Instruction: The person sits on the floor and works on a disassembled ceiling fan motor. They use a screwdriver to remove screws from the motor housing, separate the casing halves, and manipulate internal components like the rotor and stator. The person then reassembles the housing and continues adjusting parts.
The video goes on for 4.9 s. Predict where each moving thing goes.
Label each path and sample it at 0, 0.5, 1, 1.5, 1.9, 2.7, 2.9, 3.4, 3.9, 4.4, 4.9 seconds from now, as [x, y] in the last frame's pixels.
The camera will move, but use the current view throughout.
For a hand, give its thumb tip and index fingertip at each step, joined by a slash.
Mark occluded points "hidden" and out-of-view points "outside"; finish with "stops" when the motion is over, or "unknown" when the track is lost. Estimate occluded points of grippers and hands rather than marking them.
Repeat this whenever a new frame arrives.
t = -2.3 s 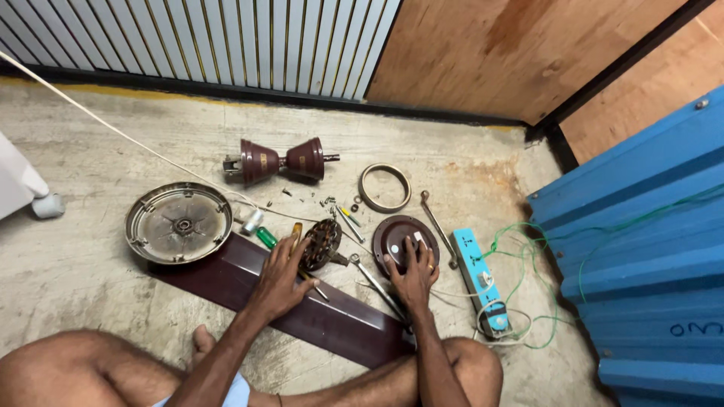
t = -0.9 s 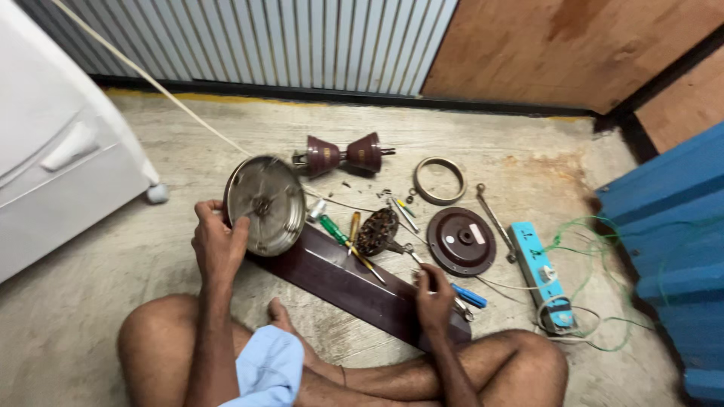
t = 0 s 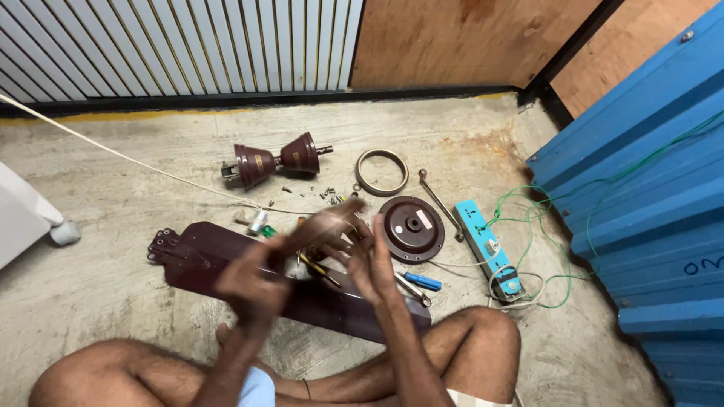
round metal fan motor housing: [318, 232] [253, 250] [362, 310] [360, 287] [360, 294] stops
small metal ball bearing: [356, 187] [356, 187] [356, 187] [356, 187] [355, 190] [353, 195] [357, 198] [379, 248] [367, 295] [358, 296] [365, 295]
left hand: [273, 253]/[270, 233] [218, 258]/[213, 256] [339, 292]/[334, 284] [339, 283]/[333, 277] [335, 285]/[326, 278] [338, 286]/[326, 278] [339, 286]/[327, 277] [338, 281]/[329, 277] [339, 303]/[324, 277] [346, 301]/[346, 304] [345, 294]/[345, 298]
right hand: [378, 222]/[343, 220] [420, 251]/[425, 245] [416, 231]/[416, 220] [409, 216]/[409, 207] [357, 201]/[352, 190] [355, 206]/[355, 197] [359, 203]/[364, 196] [385, 249]/[382, 249] [371, 296]/[367, 290] [361, 301]/[361, 283] [399, 287]/[404, 261]

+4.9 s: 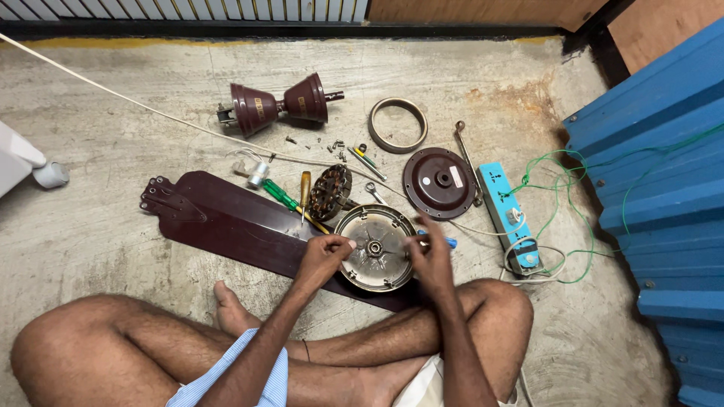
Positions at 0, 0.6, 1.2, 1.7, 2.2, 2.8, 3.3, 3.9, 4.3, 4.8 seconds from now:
left hand: [353, 245]/[353, 249] [357, 249]/[357, 247] [358, 248]/[364, 255] [356, 248]/[361, 255] [349, 248]/[351, 247] [350, 257]/[351, 250] [367, 275]/[364, 252] [368, 274]/[368, 252] [368, 274]/[368, 254] [369, 274]/[364, 240]
right hand: [412, 241]/[418, 215] [371, 255]/[369, 247] [361, 263]/[371, 226] [369, 264]/[382, 218] [376, 260]/[380, 218] [382, 256]/[387, 216] [375, 255]/[383, 217] [379, 254]/[384, 216] [378, 254]/[384, 217] [390, 247]/[395, 214]

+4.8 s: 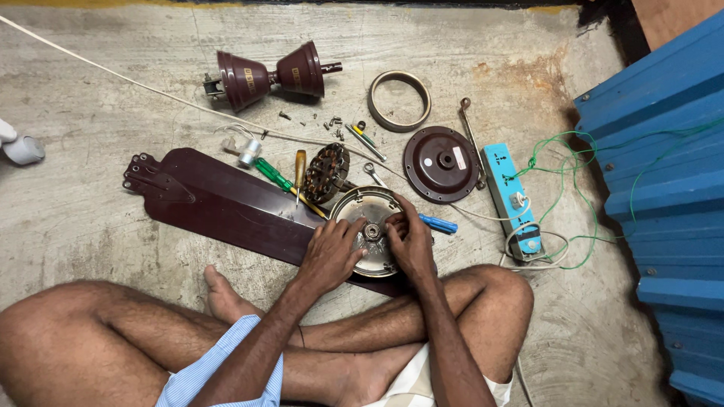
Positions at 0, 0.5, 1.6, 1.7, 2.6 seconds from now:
left hand: [367, 255]/[362, 220] [365, 254]/[360, 221] [365, 254]/[360, 224] [365, 254]/[360, 225] [345, 256]/[362, 243]
right hand: [389, 227]/[395, 194] [374, 235]/[377, 200] [386, 225]/[391, 196] [393, 221]/[400, 193] [395, 188]/[391, 180]

